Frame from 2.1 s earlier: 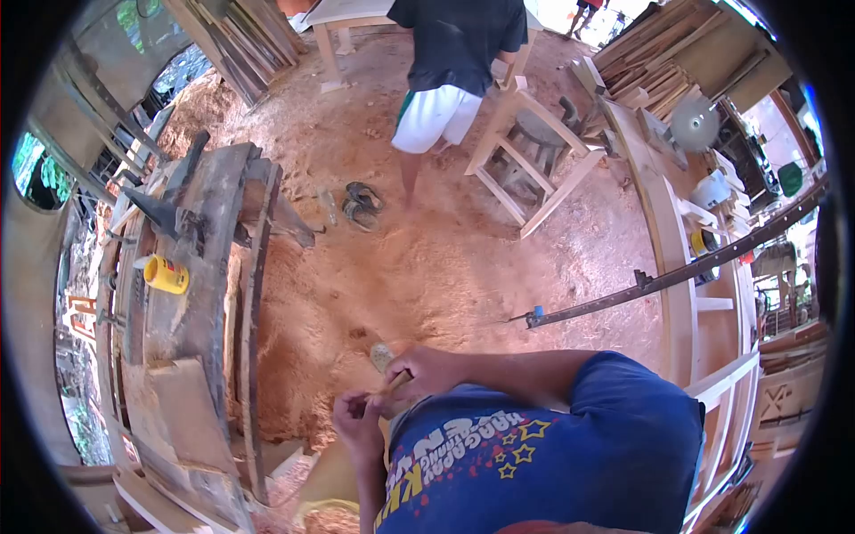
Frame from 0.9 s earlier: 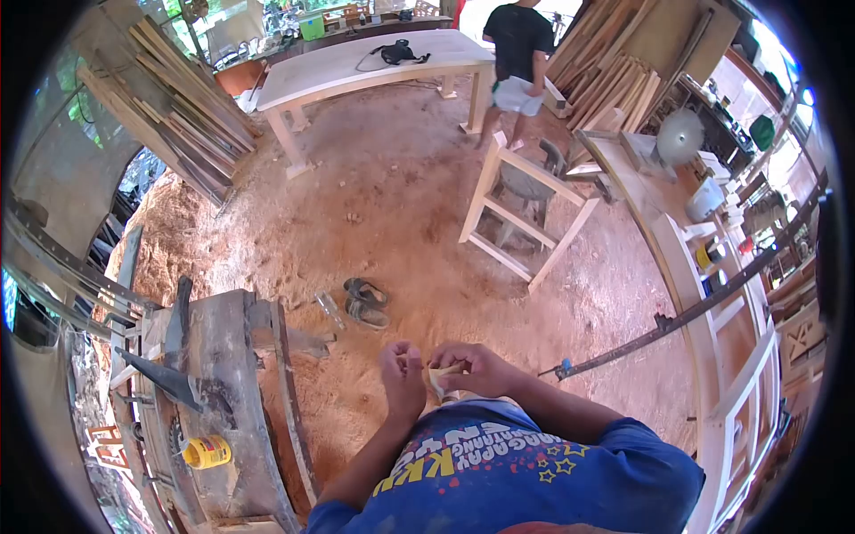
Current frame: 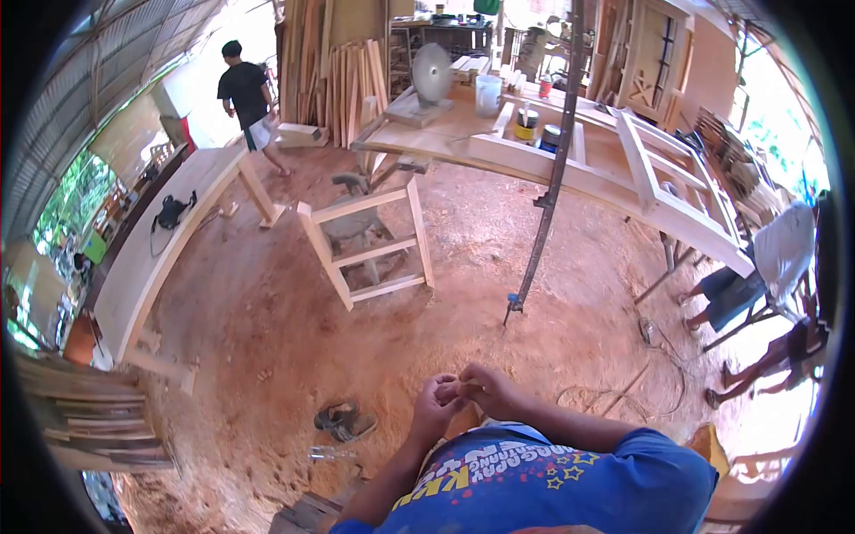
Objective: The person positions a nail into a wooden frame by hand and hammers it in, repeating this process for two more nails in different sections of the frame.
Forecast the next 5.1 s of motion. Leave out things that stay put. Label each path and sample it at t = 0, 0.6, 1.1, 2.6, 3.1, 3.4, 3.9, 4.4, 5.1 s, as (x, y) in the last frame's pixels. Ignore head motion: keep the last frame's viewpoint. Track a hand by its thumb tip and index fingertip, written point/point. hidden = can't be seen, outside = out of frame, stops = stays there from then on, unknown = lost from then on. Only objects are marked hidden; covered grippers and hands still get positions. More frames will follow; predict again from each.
left hand: (467, 397)/(454, 378) (534, 393)/(528, 372) (573, 401)/(565, 397) (549, 388)/(547, 394) (599, 358)/(591, 360) (527, 324)/(518, 325) (571, 287)/(567, 288) (566, 290)/(561, 290) unknown
right hand: (461, 391)/(464, 383) (545, 377)/(546, 374) (576, 387)/(579, 386) (574, 386)/(573, 388) (619, 423)/(612, 423) (596, 415)/(590, 417) (609, 377)/(606, 380) (646, 355)/(641, 356) (638, 339)/(635, 335)

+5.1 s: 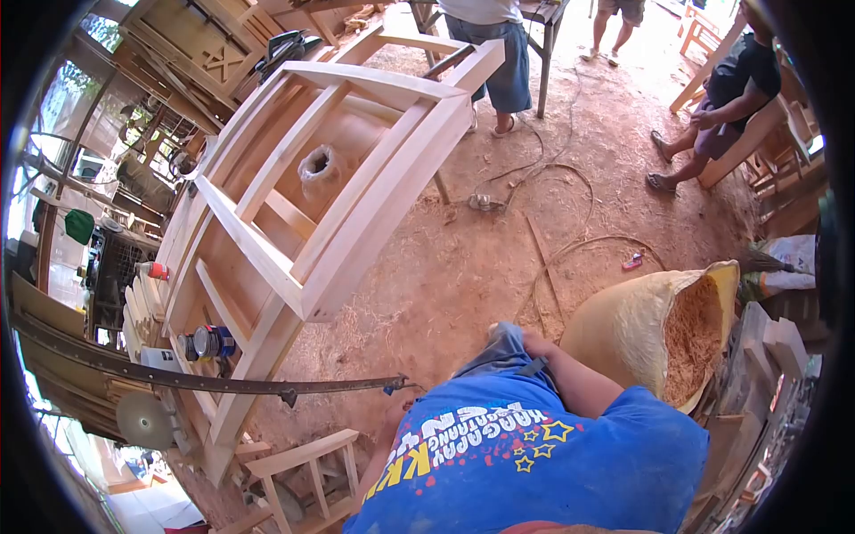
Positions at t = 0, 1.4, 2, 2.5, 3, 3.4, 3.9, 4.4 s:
right hand: (506, 341)/(498, 336) (503, 367)/(502, 364) (503, 363)/(500, 360) (500, 375)/(497, 374) (497, 381)/(493, 380) (518, 402)/(514, 399) (521, 401)/(519, 397) (540, 358)/(543, 361)

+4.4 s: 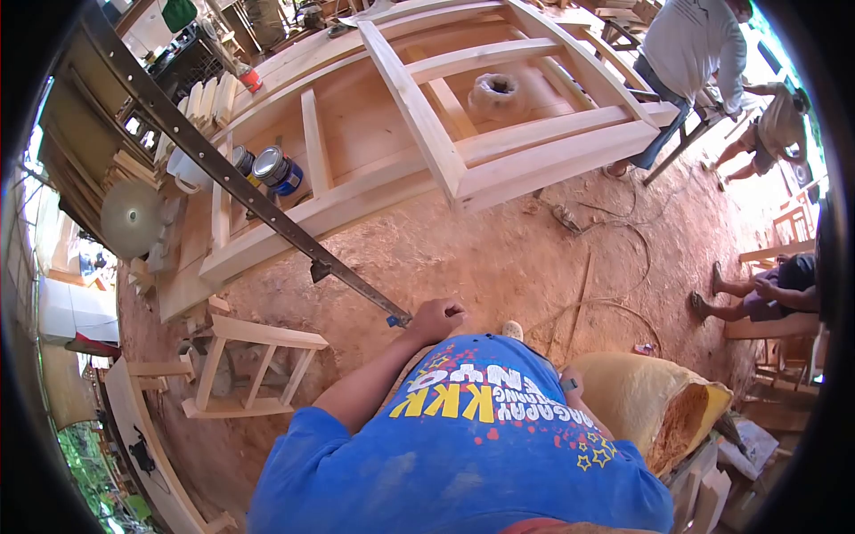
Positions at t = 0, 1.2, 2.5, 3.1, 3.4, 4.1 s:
claw hammer with wooden handle: (644, 96) (644, 96) (644, 96) (644, 96) (644, 96) (604, 92)
left hand: (463, 317)/(460, 314) (392, 261)/(393, 266) (508, 76)/(506, 77) (507, 85)/(504, 86) (516, 73)/(510, 71) (591, 68)/(582, 68)
right hand: (564, 370)/(563, 374) (599, 292)/(596, 290) (644, 266)/(641, 267) (616, 268)/(615, 274) (640, 231)/(640, 234) (608, 91)/(603, 93)

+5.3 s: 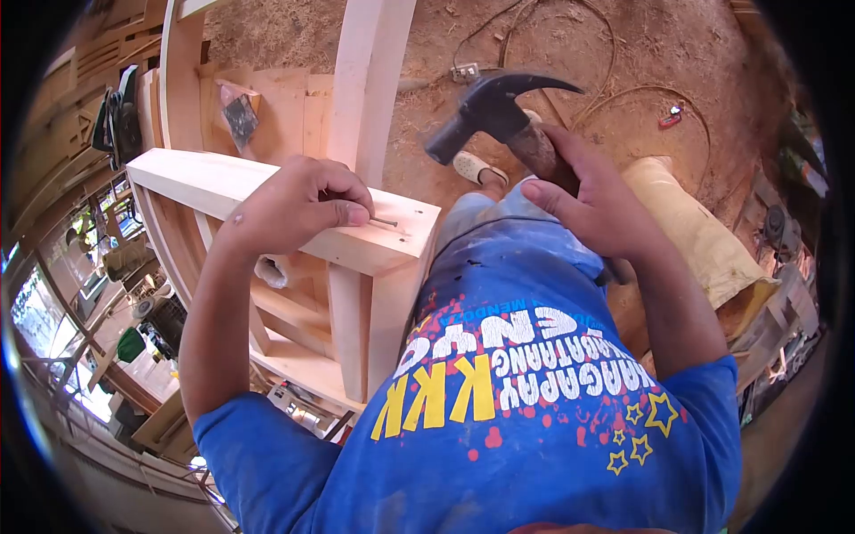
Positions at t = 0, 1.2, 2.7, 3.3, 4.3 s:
claw hammer with wooden handle: (528, 140) (509, 140) (492, 189) (578, 79) (549, 107)
left hand: (361, 220)/(361, 214) (367, 225)/(373, 216) (366, 222)/(373, 217) (367, 226)/(371, 220) (368, 195)/(370, 188)
right hand: (532, 192)/(530, 138) (516, 205)/(505, 129) (522, 222)/(495, 142) (568, 128)/(579, 52) (543, 151)/(552, 81)

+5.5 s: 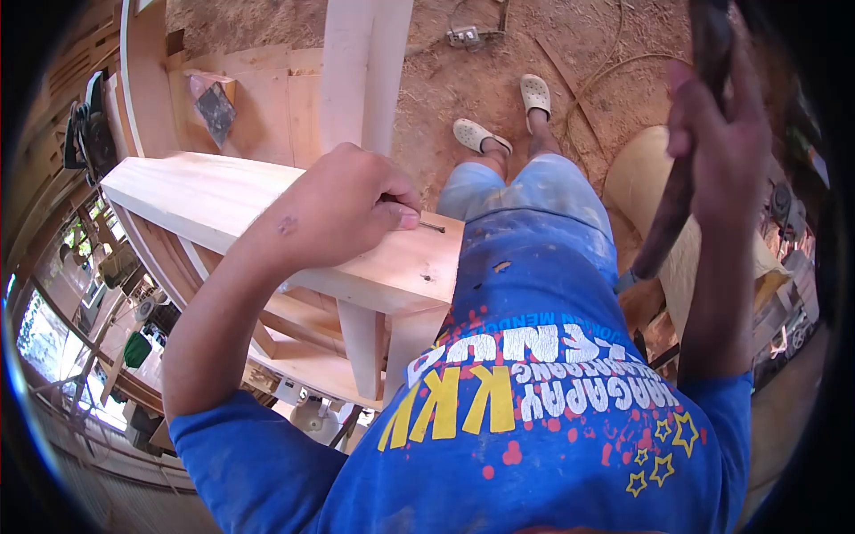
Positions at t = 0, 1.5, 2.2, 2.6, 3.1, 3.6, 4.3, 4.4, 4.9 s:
claw hammer with wooden handle: (705, 93) (713, 88) (539, 182) (538, 204) (556, 157) (662, 103) (616, 190) (617, 195) (610, 127)
metal nail: (429, 226) (428, 231) (427, 233) (426, 237) (425, 236) (427, 237) (362, 283) (353, 290) (314, 319)
left hand: (400, 219)/(402, 211) (402, 221)/(405, 215) (403, 222)/(406, 215) (403, 225)/(408, 219) (401, 228)/(404, 218) (398, 227)/(401, 222) (412, 269)/(408, 261) (322, 201)/(337, 194) (314, 328)/(317, 321)
right hand: (649, 102)/(659, 56) (677, 98)/(684, 34) (573, 219)/(537, 146) (571, 238)/(542, 173) (569, 214)/(554, 127) (612, 152)/(618, 74) (610, 228)/(626, 149) (607, 241)/(626, 164) (628, 165)/(614, 108)

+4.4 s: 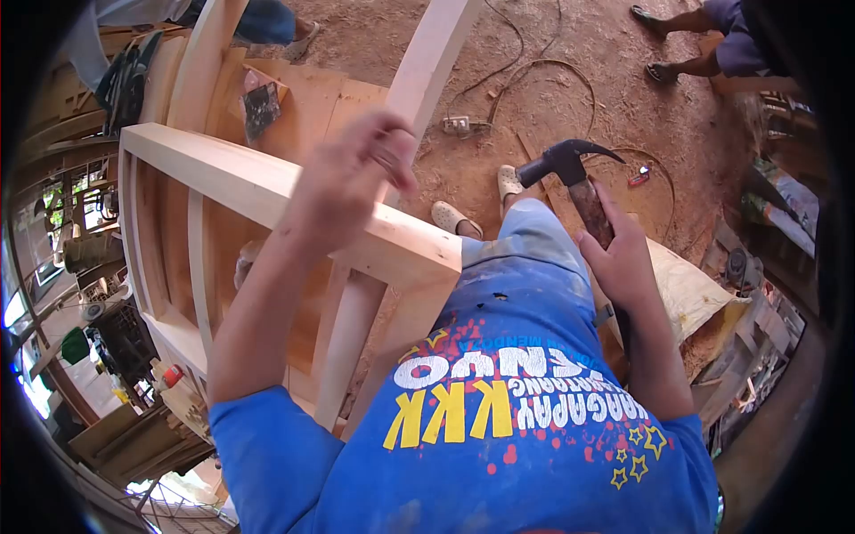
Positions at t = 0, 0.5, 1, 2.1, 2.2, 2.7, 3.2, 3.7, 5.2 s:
claw hammer with wooden handle: (586, 203) (578, 168) (612, 139) (547, 342) (551, 350) (580, 358) (575, 378) (589, 385) (505, 332)
metal nail: (373, 259) (327, 281) (342, 278) (439, 343) (442, 348) (454, 326) (472, 341) (489, 353) (461, 270)
left hand: (404, 140)/(405, 149) (327, 287)/(327, 287) (345, 289)/(341, 286) (436, 359)/(440, 341) (438, 361)/(442, 342) (448, 333)/(445, 314) (478, 370)/(482, 345) (492, 358)/(500, 331) (480, 259)/(472, 247)
right hand: (582, 237)/(591, 182) (592, 193)/(581, 156) (616, 162)/(610, 127) (540, 368)/(557, 329) (543, 373)/(561, 335) (570, 377)/(581, 350) (560, 395)/(574, 372) (564, 400)/(572, 391) (482, 358)/(483, 346)

